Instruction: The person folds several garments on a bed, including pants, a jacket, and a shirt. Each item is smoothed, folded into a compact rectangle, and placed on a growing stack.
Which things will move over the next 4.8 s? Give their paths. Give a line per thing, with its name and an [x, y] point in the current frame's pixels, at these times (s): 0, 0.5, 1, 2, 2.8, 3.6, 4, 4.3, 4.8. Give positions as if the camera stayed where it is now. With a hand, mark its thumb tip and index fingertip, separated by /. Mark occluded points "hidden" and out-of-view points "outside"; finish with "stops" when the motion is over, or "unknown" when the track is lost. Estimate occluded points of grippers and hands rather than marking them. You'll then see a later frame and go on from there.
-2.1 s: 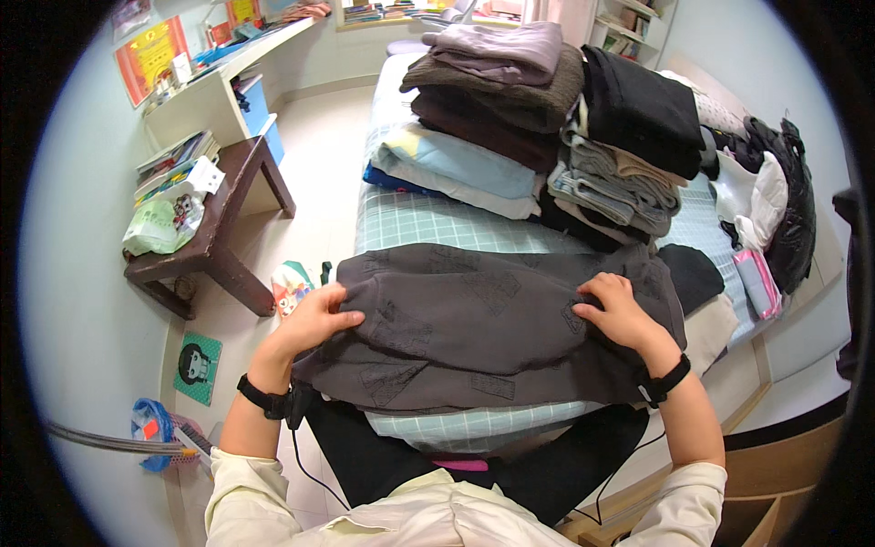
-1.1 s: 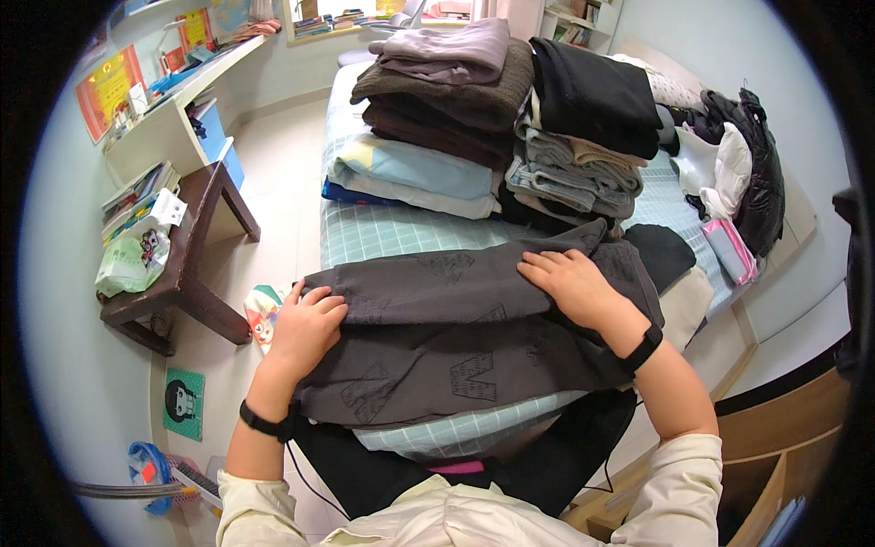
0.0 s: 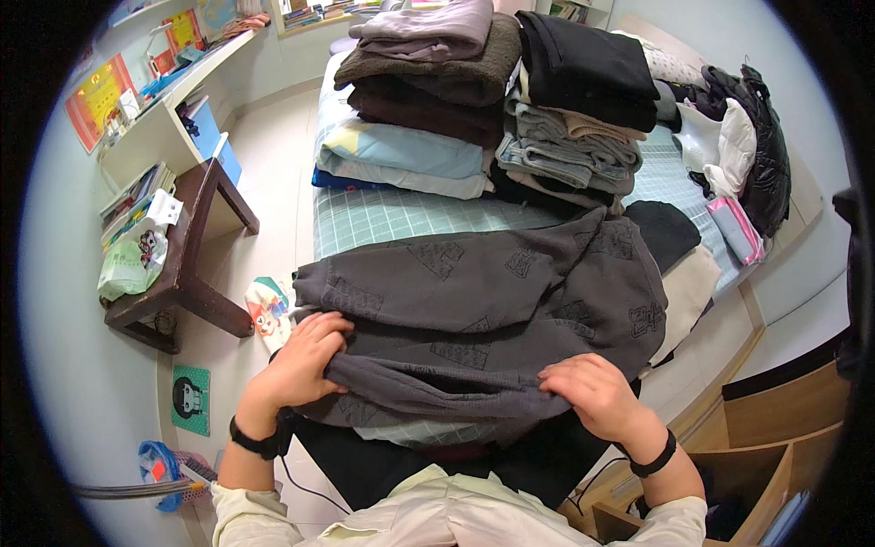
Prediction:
dark gray patterned sweatshirt: [479, 321] [480, 290] [461, 296] [487, 298] [488, 297] [458, 327] [461, 328] [462, 328] [452, 325]
left hand: [343, 384]/[345, 348] [332, 285]/[326, 259] [280, 310]/[281, 306] [314, 333]/[308, 307] [306, 296]/[288, 288] [271, 341]/[269, 326] [276, 348]/[277, 336] [278, 351]/[276, 339] [287, 353]/[277, 330]
right hand: [569, 390]/[550, 381] [543, 261]/[552, 241] [549, 316]/[520, 282] [542, 362]/[517, 324] [558, 261]/[561, 239] [546, 293]/[545, 265] [628, 304]/[643, 283] [597, 335]/[607, 326] [610, 313]/[640, 283]

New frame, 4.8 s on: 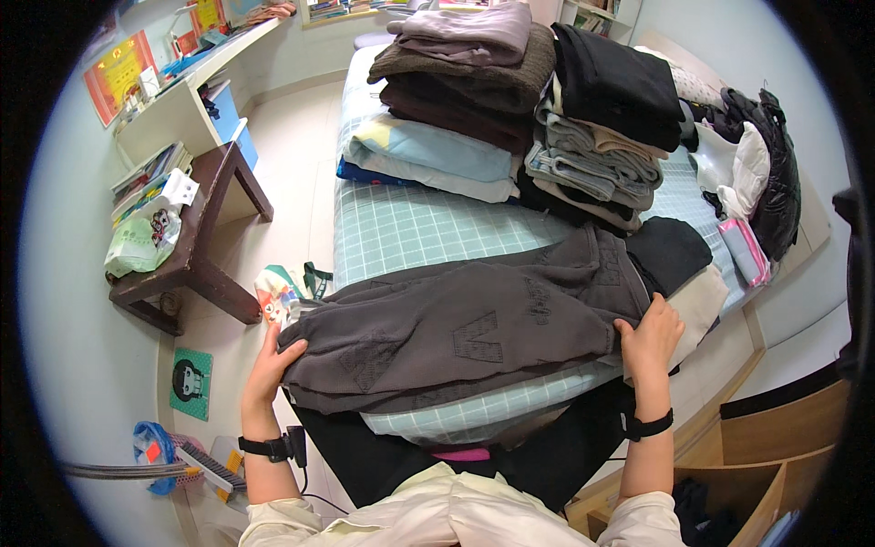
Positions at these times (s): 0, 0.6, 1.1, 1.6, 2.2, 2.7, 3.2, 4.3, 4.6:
dark gray patterned sweatshirt: [472, 325] [548, 323] [490, 340] [459, 361] [451, 360] [460, 360] [461, 366] [487, 332] [487, 331]
left hand: [301, 343]/[292, 319] [383, 326]/[378, 317] [373, 344]/[386, 336] [361, 342]/[363, 346] [358, 318]/[357, 302] [429, 372]/[443, 337] [449, 472]/[426, 472] [446, 329]/[400, 302] [446, 305]/[438, 284]
right hand: [622, 324]/[653, 296] [738, 248]/[730, 230] [378, 441]/[355, 413] [469, 417]/[475, 351] [536, 364]/[553, 345] [551, 378]/[542, 341] [449, 330]/[442, 287] [524, 297]/[533, 264] [535, 295]/[544, 253]

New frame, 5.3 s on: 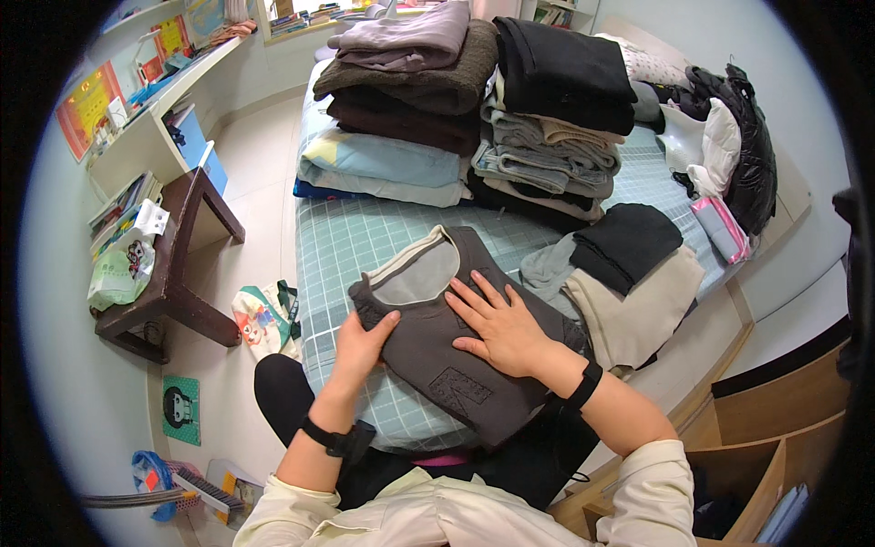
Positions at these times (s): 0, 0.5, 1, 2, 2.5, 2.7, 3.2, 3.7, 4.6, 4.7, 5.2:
dark gray patterned sweatshirt: [458, 342] [470, 336] [392, 231] [404, 246] [387, 244] stops
black folded garment: [626, 245] [626, 245] [626, 245] [613, 230] [566, 225] [564, 227] [518, 268] [418, 332] [453, 441] [458, 402] [379, 230]
left hand: [397, 313]/[374, 301] [396, 313]/[394, 300] [305, 264]/[310, 267] [398, 316]/[388, 274] [429, 308]/[423, 276] [430, 309]/[424, 280] [488, 357]/[492, 304] [340, 316]/[385, 285] [370, 415]/[373, 401] [408, 434]/[405, 410] [315, 239]/[308, 234]
right hand: [454, 348]/[449, 298] [544, 372]/[551, 356] [453, 226]/[479, 199] [629, 232]/[628, 222] [602, 218]/[628, 223] [595, 222]/[611, 222] [558, 295]/[551, 232] [512, 355]/[521, 320] [520, 452]/[548, 445] [518, 393]/[539, 326] [482, 244]/[498, 202]

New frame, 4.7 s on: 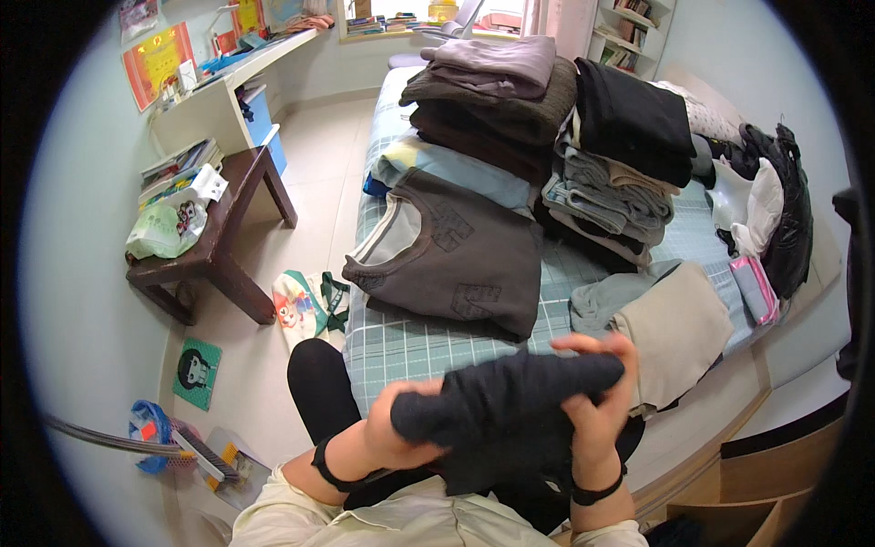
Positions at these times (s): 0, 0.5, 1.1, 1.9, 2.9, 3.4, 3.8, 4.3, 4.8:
black folded garment: [506, 408] [453, 238] [457, 227] [468, 232] [468, 232] [468, 232] hidden hidden hidden
beige folded garment: [673, 328] [673, 328] [673, 328] [657, 337] [478, 347] [483, 341] [510, 232] [490, 238] [494, 240]
black folded pants: hidden hidden hidden hidden [671, 332] [671, 332] [671, 332] [671, 332] [693, 321]
left hand: [447, 433]/[451, 409] [392, 234]/[382, 229] [384, 267]/[384, 255] [413, 308]/[414, 284] [376, 342]/[396, 337] [377, 327]/[381, 310] [329, 226]/[320, 202] [427, 282]/[426, 242] [441, 323]/[444, 290]
right hand: [566, 404]/[592, 347] [545, 269]/[562, 232] [506, 231]/[530, 198] [692, 348]/[694, 357] [467, 449]/[465, 431] [550, 389]/[568, 373] [599, 288]/[608, 261] [535, 339]/[553, 298] [700, 339]/[706, 330]

